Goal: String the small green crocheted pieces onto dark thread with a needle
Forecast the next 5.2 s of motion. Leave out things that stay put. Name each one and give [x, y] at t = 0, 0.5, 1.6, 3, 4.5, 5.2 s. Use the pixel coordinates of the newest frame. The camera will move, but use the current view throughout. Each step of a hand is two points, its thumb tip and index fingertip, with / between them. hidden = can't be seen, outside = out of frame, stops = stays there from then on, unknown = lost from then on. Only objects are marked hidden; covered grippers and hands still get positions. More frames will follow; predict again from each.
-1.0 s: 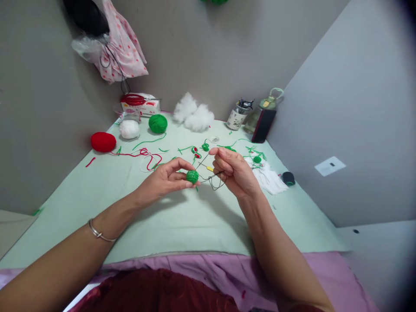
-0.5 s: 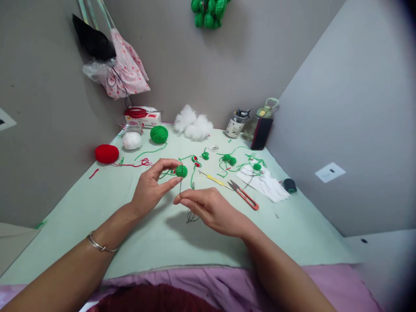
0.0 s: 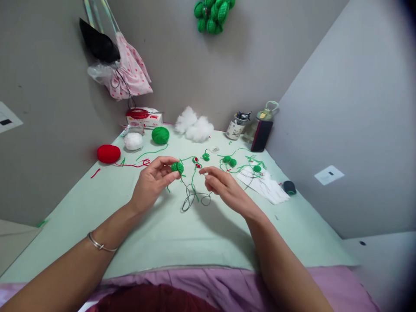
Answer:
small green crocheted ball: [177, 168] [182, 171] [186, 175] [174, 183] [180, 188] [181, 187]
dark thread with needle: [191, 196] [187, 197] [185, 197] [223, 169] [200, 182] [192, 187]
left hand: [181, 172]/[178, 162] [184, 175]/[180, 166] [187, 179]/[181, 174] [177, 189]/[179, 181] [181, 190]/[186, 182] [182, 192]/[184, 182]
right hand: [206, 174]/[198, 177] [195, 181]/[194, 186] [189, 183]/[192, 188] [337, 115]/[336, 131] [221, 163]/[215, 165] [196, 176]/[194, 187]

